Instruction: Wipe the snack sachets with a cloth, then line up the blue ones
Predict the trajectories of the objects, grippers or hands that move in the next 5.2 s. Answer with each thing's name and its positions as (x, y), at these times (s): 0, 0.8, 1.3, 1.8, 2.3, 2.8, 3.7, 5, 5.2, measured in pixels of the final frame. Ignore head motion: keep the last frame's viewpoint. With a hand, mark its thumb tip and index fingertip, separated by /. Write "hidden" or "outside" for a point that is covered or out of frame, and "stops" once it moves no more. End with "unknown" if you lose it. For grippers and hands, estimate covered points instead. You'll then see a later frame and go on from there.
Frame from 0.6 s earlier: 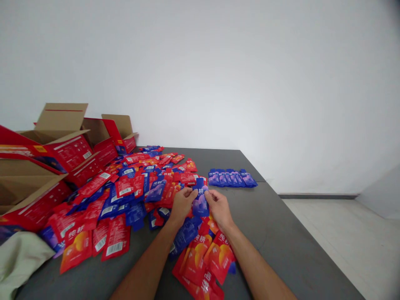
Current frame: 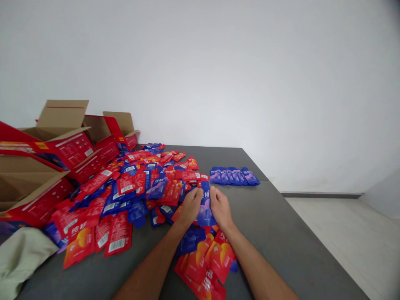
blue snack sachet: (205, 205) (207, 211) (202, 198) (205, 196) (206, 197) (205, 201) (208, 199) (208, 187) (217, 186)
left hand: (202, 189)/(202, 199) (205, 192)/(204, 202) (195, 185)/(195, 197) (198, 188)/(200, 194) (198, 188)/(202, 199) (197, 188)/(200, 197) (200, 189)/(201, 198) (204, 191)/(203, 192) (207, 192)/(206, 192)
right hand: (212, 188)/(209, 199) (212, 188)/(211, 199) (212, 188)/(210, 200) (213, 189)/(209, 199) (212, 191)/(209, 202) (213, 190)/(211, 202) (217, 187)/(216, 199) (206, 200)/(212, 191) (215, 193)/(222, 186)

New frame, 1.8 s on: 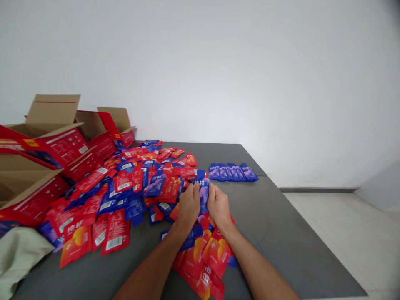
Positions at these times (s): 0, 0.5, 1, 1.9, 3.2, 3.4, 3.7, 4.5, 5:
blue snack sachet: (203, 193) (204, 194) (204, 198) (206, 196) (207, 184) (215, 183) (236, 171) (245, 171) hidden
left hand: (196, 185)/(199, 191) (197, 185)/(200, 196) (195, 185)/(199, 194) (198, 186)/(199, 195) (203, 188)/(201, 189) (206, 189)/(205, 189) (207, 189)/(206, 191) (207, 191)/(207, 191) (204, 200)/(206, 202)
right hand: (211, 186)/(207, 196) (211, 187)/(207, 199) (212, 187)/(209, 199) (216, 184)/(215, 196) (204, 197)/(210, 187) (214, 190)/(220, 183) (233, 179)/(241, 174) (241, 175)/(247, 174) (233, 180)/(234, 178)

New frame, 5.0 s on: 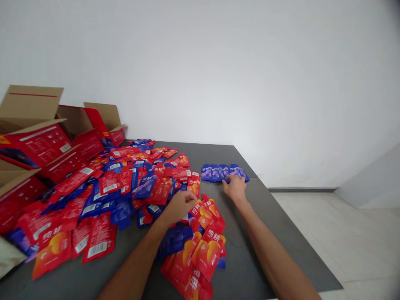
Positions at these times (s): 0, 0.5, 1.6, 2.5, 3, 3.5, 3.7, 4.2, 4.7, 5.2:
blue snack sachet: (176, 240) (169, 245) (189, 196) (195, 200) (197, 184) (196, 189) (194, 194) (194, 208) (199, 201) (201, 198)
left hand: (195, 202)/(197, 204) (187, 235)/(193, 231) (189, 187)/(188, 193) (187, 188)/(191, 197) (195, 190)/(196, 189) (193, 188)/(199, 193) (189, 186)/(191, 194) (195, 190)/(193, 197) (194, 189)/(193, 200) (197, 194)/(195, 199)
right hand: (224, 181)/(226, 179) (198, 197)/(195, 199) (195, 192)/(195, 200) (203, 190)/(198, 198) (205, 189)/(197, 195) (205, 188)/(203, 198) (201, 191)/(199, 200) (202, 190)/(200, 200) (207, 188)/(204, 197) (208, 187)/(207, 189)

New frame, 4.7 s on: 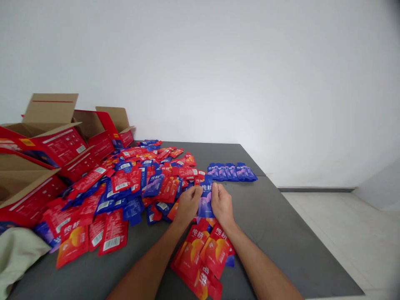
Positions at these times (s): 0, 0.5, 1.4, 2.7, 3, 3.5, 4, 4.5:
blue snack sachet: (206, 198) (208, 196) (225, 176) (223, 172) stops
blue snack sachet: hidden hidden hidden (194, 215) (194, 215) (198, 204) (199, 203) (198, 201)
left hand: (201, 187)/(201, 198) (205, 192)/(202, 197) (204, 190)/(203, 189) (192, 194)/(197, 190) (194, 205)/(196, 202) (202, 209)/(199, 202) (197, 205)/(197, 201) (194, 206)/(195, 202)
right hand: (214, 186)/(211, 195) (215, 185)/(214, 187) (223, 182)/(228, 179) (219, 183)/(219, 183) (202, 198)/(203, 197) (205, 201)/(206, 194) (205, 201)/(206, 196) (208, 201)/(203, 193)

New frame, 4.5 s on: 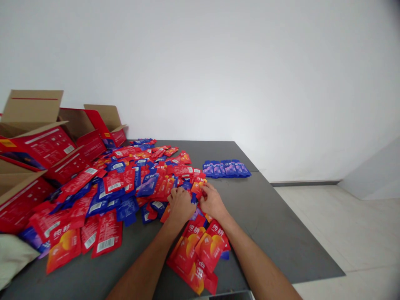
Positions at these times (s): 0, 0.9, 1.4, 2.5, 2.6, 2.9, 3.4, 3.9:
blue snack sachet: (193, 198) (186, 194) (194, 197) (195, 200) (197, 204) (197, 204) (190, 194) (196, 189)
left hand: (189, 203)/(190, 199) (181, 182)/(180, 183) (189, 182)/(193, 189) (191, 183)/(191, 197) (193, 184)/(192, 199) (194, 183)/(192, 202) (182, 179)/(184, 193) (189, 182)/(188, 193)
right hand: (203, 198)/(199, 190) (202, 195)/(194, 193) (202, 186)/(200, 195) (204, 185)/(202, 197) (205, 185)/(204, 197) (207, 183)/(203, 195) (201, 187)/(198, 198) (208, 183)/(204, 194)

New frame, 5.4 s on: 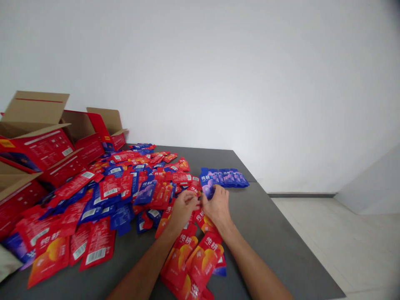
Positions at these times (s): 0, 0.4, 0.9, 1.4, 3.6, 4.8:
blue snack sachet: (208, 185) (220, 174) (221, 177) hidden hidden hidden
blue snack sachet: (220, 268) (220, 268) (220, 268) (220, 268) (198, 208) (188, 205)
left hand: (198, 197)/(196, 195) (198, 198)/(197, 197) (197, 200)/(198, 201) (212, 254)/(208, 231) (197, 198)/(193, 206) (183, 192)/(185, 194)
right hand: (206, 193)/(213, 187) (218, 179)/(225, 177) (219, 179)/(225, 179) (216, 193)/(215, 193) (204, 198)/(206, 205) (198, 205)/(191, 199)

